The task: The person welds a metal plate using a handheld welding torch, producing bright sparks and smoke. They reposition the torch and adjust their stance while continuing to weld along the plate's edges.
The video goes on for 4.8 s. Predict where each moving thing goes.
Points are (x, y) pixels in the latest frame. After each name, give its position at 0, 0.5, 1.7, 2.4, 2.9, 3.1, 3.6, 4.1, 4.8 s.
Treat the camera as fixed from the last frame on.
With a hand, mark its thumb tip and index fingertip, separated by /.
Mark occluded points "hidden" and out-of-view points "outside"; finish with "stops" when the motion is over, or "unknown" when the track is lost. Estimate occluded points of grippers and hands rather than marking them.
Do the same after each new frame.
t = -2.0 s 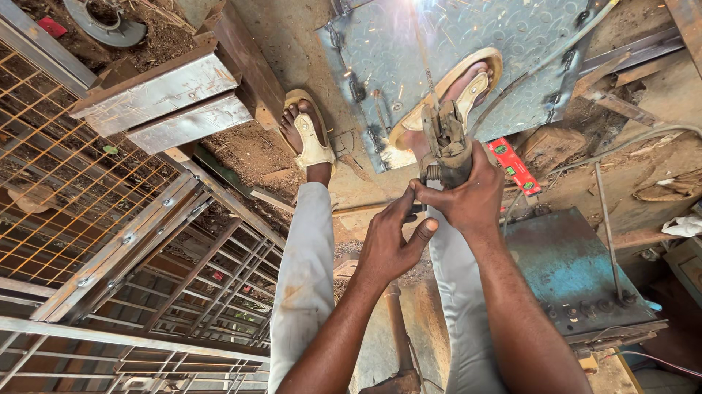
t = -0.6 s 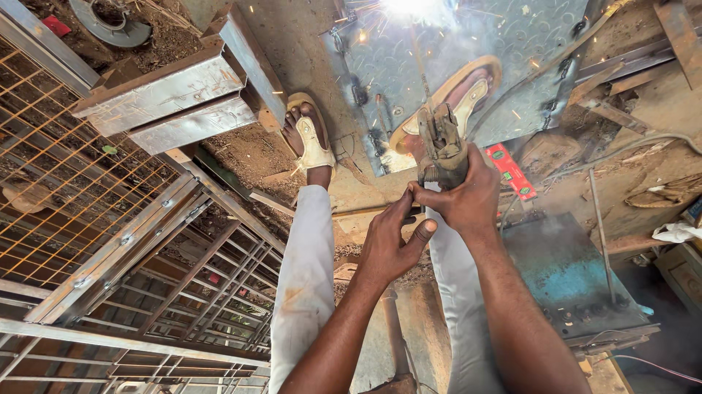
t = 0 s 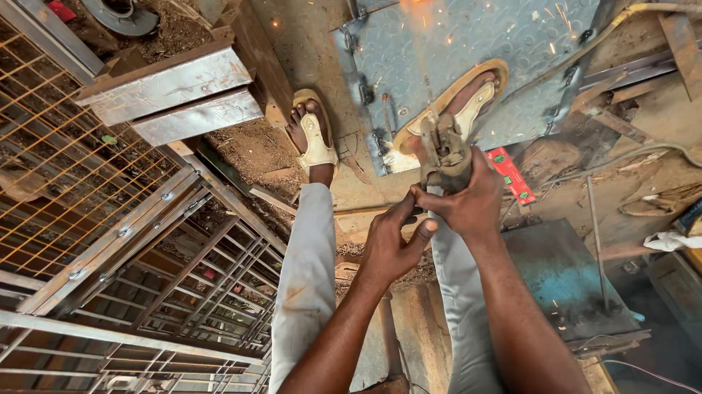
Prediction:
right hand: (415, 187)/(451, 156) (405, 196)/(436, 150) (407, 190)/(436, 153) (408, 187)/(438, 153) (409, 186)/(439, 153) stops

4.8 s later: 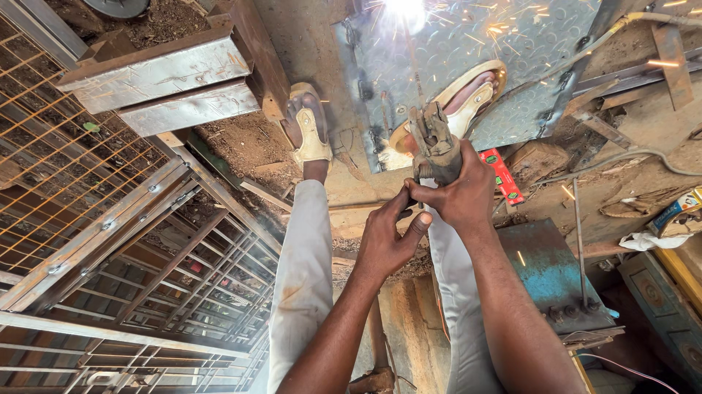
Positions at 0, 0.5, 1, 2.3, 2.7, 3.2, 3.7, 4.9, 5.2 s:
welding torch (electrode holder with rod): (437, 149) (438, 146) (437, 144) (442, 139) (449, 145) (427, 154) (412, 154) stops
left hand: (433, 216)/(406, 182) (435, 215)/(408, 180) (434, 215)/(407, 182) (437, 213)/(410, 177) (432, 213)/(407, 176) (419, 202)/(414, 193) stops
right hand: (407, 183)/(441, 149) (408, 179)/(442, 149) (407, 180)/(442, 148) (411, 176)/(447, 147) (412, 174)/(451, 147) (400, 186)/(435, 149) (389, 187)/(416, 143) stops

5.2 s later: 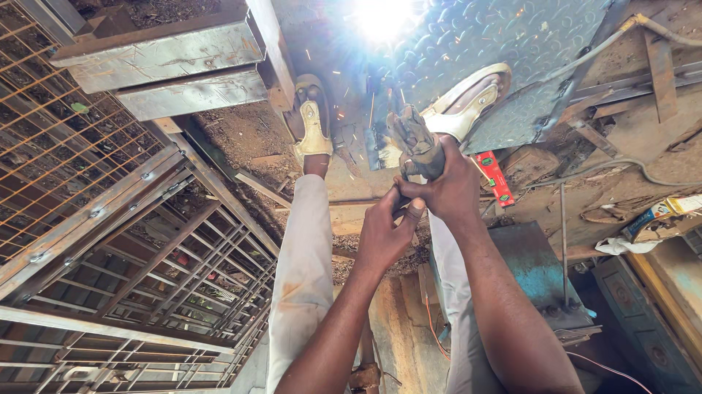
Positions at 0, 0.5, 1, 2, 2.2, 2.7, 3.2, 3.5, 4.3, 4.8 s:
welding torch (electrode holder with rod): (419, 148) (420, 146) (424, 143) (430, 146) (433, 145) (474, 145) (581, 222) (631, 268) (633, 353) outside
left hand: (423, 200)/(413, 187) (426, 201)/(412, 186) (427, 201)/(411, 180) (426, 201)/(408, 174) (426, 199)/(413, 175) (433, 205)/(419, 184) (421, 280)/(429, 267) (404, 307)/(394, 301) (285, 366)/(274, 360) (272, 387)/(265, 388)
right hand: (395, 181)/(427, 141) (398, 179)/(430, 142) (399, 177)/(433, 147) (404, 176)/(439, 146) (408, 176)/(445, 145) (445, 181)/(483, 147) (546, 261)/(592, 227) (591, 300)/(615, 273) (584, 352)/(638, 355) (589, 391)/outside

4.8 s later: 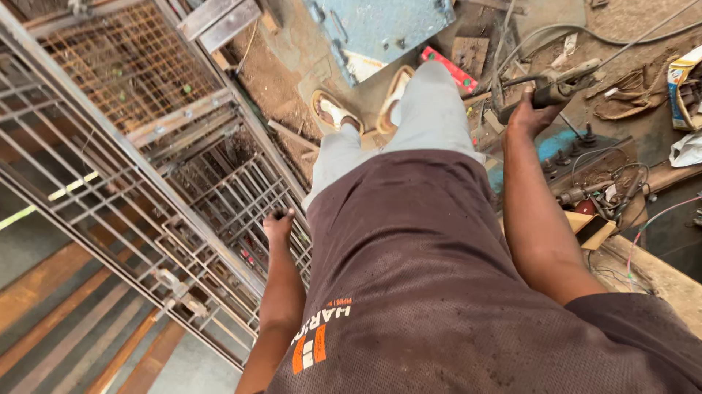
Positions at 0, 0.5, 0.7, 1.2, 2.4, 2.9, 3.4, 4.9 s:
welding torch (electrode holder with rod): (552, 91) (535, 96) (536, 97) (549, 92) (546, 99) (536, 96) (528, 87) (509, 92)
left hand: (295, 207)/(290, 210) (308, 194)/(303, 199) (320, 200)/(314, 201) (328, 202)/(327, 204) (332, 208)/(332, 211) (332, 212)/(330, 215) (328, 207)/(328, 212) (335, 202)/(335, 204)
right hand: (528, 84)/(573, 89) (505, 102)/(536, 90) (507, 107)/(535, 94) (519, 111)/(546, 94) (521, 119)/(543, 102) (514, 116)/(533, 97) (507, 114)/(524, 90) (499, 118)/(511, 98)

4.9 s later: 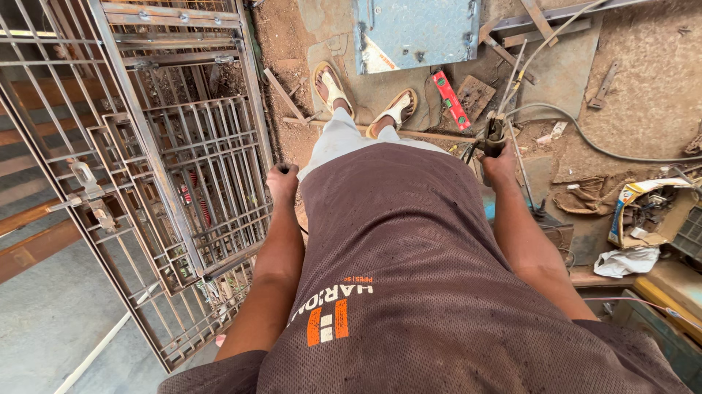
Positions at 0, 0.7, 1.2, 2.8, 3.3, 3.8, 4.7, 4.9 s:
welding torch (electrode holder with rod): (494, 136) (489, 128) (516, 139) (543, 132) hidden hidden outside outside
left hand: (294, 168)/(293, 171) (298, 151)/(290, 153) (295, 131)/(289, 135) (342, 33)/(337, 36) outside/(335, 0) (332, 5)/(329, 11) outside outside
right hand: (476, 155)/(493, 142) (472, 144)/(486, 131) (489, 147)/(506, 142) (518, 135)/(528, 139) outside unknown

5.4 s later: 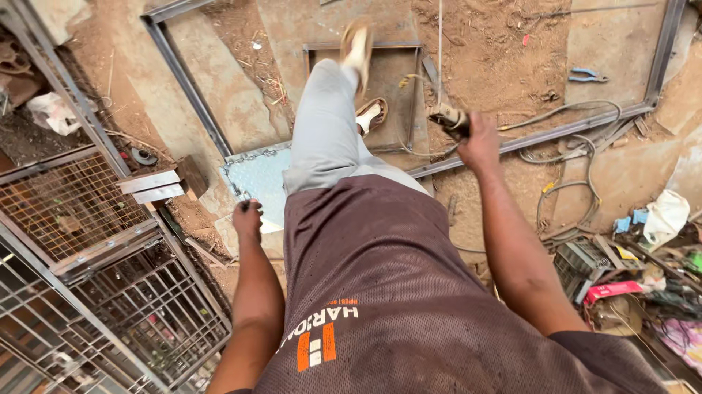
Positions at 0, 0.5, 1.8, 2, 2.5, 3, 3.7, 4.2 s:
welding torch (electrode holder with rod): (452, 123) (497, 92) outside outside outside outside outside outside
flat metal bar: hidden outside outside outside outside outside (445, 149) (493, 89)
left hand: (256, 196)/(254, 196) (290, 43)/(287, 46) (377, 11)/(373, 28) outside/(375, 18) (382, 13)/(379, 15) (327, 70)/(329, 66) (472, 113)/(493, 100) (514, 6)/outside
right hand: (462, 136)/(468, 115) (505, 108)/(518, 80) outside outside outside outside outside outside

